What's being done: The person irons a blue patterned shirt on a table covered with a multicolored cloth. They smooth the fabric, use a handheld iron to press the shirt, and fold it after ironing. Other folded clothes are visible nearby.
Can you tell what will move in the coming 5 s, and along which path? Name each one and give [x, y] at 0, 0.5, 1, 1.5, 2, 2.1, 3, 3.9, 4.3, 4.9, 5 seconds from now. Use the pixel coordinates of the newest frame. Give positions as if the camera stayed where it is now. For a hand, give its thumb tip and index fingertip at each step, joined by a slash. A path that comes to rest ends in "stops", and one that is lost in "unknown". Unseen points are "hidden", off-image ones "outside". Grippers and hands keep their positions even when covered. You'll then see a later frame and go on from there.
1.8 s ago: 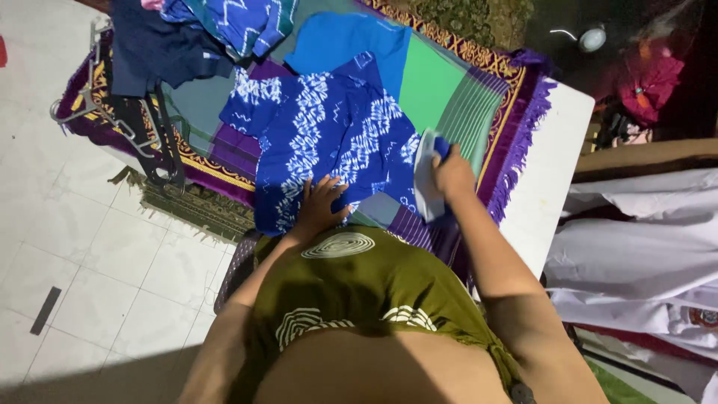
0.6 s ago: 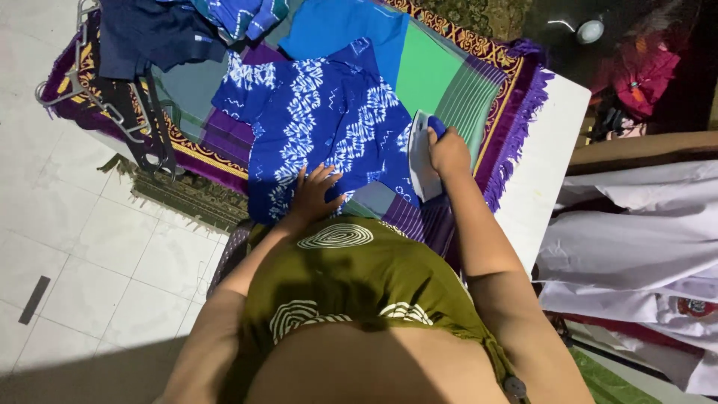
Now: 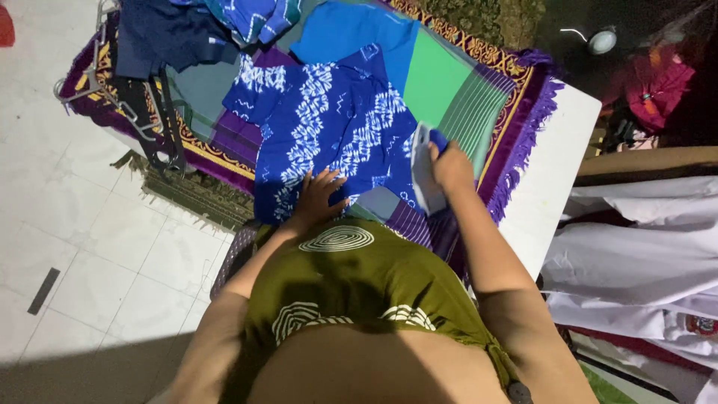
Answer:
blue and white clothes iron: [432, 167] [424, 173] [415, 185] [411, 200] [468, 125] [468, 119] [478, 130] stops
blue shirt with white pattern: [330, 136] [330, 136] [330, 136] [330, 136] [330, 136] [330, 136] [335, 139] [328, 133] [336, 137] [380, 144] [383, 142]
left hand: [351, 201]/[347, 177] [352, 202]/[348, 177] [351, 203]/[348, 179] [350, 204]/[348, 180] [352, 203]/[349, 179] [352, 202]/[349, 178] [350, 200]/[347, 178] [349, 199]/[344, 182] [298, 159]/[282, 145] [371, 208]/[392, 198] [369, 215]/[388, 201]
right hand: [429, 144]/[446, 152] [421, 151]/[438, 158] [413, 160]/[430, 168] [405, 185]/[423, 189] [466, 100]/[487, 103] [467, 94]/[490, 91] [445, 182]/[454, 183] [384, 205]/[393, 196] [394, 199]/[400, 188] [435, 174]/[424, 180] [435, 175]/[425, 182]

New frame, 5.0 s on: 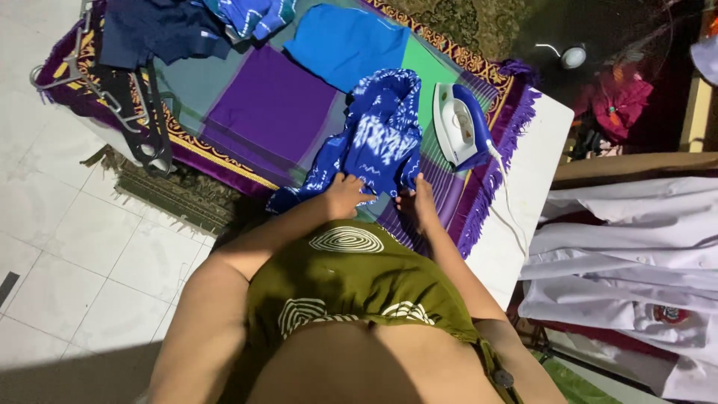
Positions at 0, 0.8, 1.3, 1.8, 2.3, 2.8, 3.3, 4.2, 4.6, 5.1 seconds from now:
blue shirt with white pattern: [370, 140] [376, 152] [368, 176] [119, 139] [260, 133] [292, 145] [288, 144] [302, 136] [302, 137] [294, 128]
left hand: [356, 211]/[375, 198] [377, 209]/[393, 187] [334, 161]/[344, 157] [65, 123]/[91, 92] [281, 82]/[277, 73] [362, 180]/[375, 164] [348, 179]/[359, 169] [344, 84]/[344, 75] [336, 85]/[339, 57] [384, 162]/[393, 130]
right hand: [421, 172]/[411, 179] [417, 188]/[432, 191] [376, 234]/[381, 230] [317, 193]/[310, 194] [397, 184]/[408, 169] [405, 192]/[420, 189] [403, 197]/[405, 195] [381, 178]/[410, 152] [379, 185]/[410, 147] [383, 185]/[408, 147]

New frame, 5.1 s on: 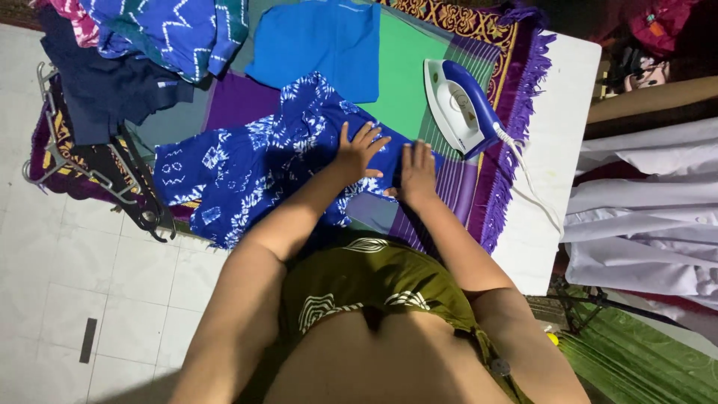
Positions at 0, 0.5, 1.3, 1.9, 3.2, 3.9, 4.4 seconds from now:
blue and white clothes iron: [460, 107] [460, 107] [452, 82] [451, 98] [404, 160] [401, 151] [400, 161]
left hand: [386, 171]/[389, 134] [375, 184]/[381, 127] [353, 208]/[345, 167] [351, 213]/[343, 171] [353, 210]/[335, 167] [352, 213]/[331, 163] [353, 212]/[331, 161]
right hand: [390, 196]/[410, 148] [382, 198]/[402, 147] [436, 96]/[465, 64] [447, 102]/[469, 93] [390, 171]/[411, 155] [386, 164]/[408, 147] [388, 171]/[409, 153]

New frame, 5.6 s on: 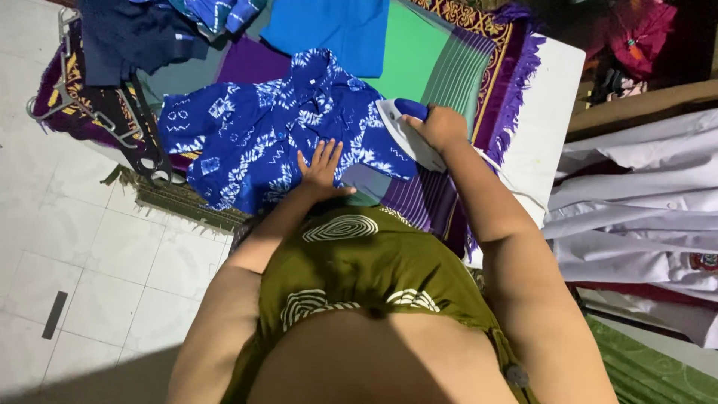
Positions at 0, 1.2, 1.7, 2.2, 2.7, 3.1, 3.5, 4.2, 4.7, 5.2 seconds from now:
blue and white clothes iron: [412, 131] [420, 134] [404, 143] [393, 146] [390, 135] [390, 133] [409, 127] [415, 140] [411, 142] [403, 140]
right hand: [401, 122]/[423, 120] [411, 112]/[435, 119] [409, 122]/[416, 126] [396, 124]/[398, 130] [390, 112]/[394, 123] [391, 111]/[400, 117] [412, 105]/[422, 111] [413, 120]/[429, 120] [404, 125]/[419, 126] [393, 130]/[410, 125]

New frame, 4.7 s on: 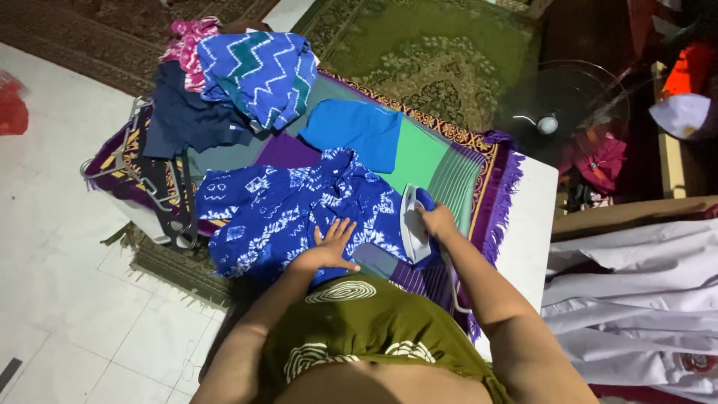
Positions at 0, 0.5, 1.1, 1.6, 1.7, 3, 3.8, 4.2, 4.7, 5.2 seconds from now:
blue and white clothes iron: [417, 223] [411, 221] [415, 234] [419, 226] [420, 224] [408, 247] [414, 242] [420, 225] [417, 233] [416, 227]
right hand: [413, 209]/[425, 210] [403, 211]/[417, 209] [410, 221]/[422, 218] [413, 216]/[425, 214] [416, 212]/[428, 211] [424, 249]/[410, 238] [424, 241]/[421, 233] [427, 228]/[423, 217] [411, 223]/[408, 204] [411, 215]/[410, 198]

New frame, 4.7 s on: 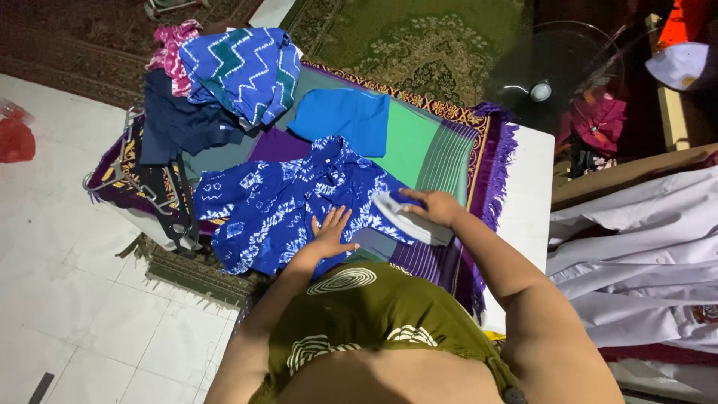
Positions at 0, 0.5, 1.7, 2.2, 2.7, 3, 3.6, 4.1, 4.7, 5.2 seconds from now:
blue and white clothes iron: [412, 217] [411, 211] [420, 207] [416, 216] [413, 232] [414, 228] [435, 175] [444, 174] stops
left hand: [359, 247]/[350, 210] [360, 248]/[350, 210] [357, 244]/[349, 207] [357, 245]/[348, 208] [360, 246]/[349, 209] [360, 247]/[350, 210] [360, 241]/[348, 210] [355, 235]/[348, 210] [321, 207]/[311, 185] [293, 179]/[295, 179]
right hand: [405, 207]/[401, 188] [404, 199]/[403, 182] [414, 195]/[414, 181] [410, 206]/[407, 191] [409, 225]/[401, 210] [411, 220]/[405, 203] [431, 156]/[438, 146] [380, 165]/[392, 147] [385, 190]/[389, 177] [345, 173]/[354, 173]

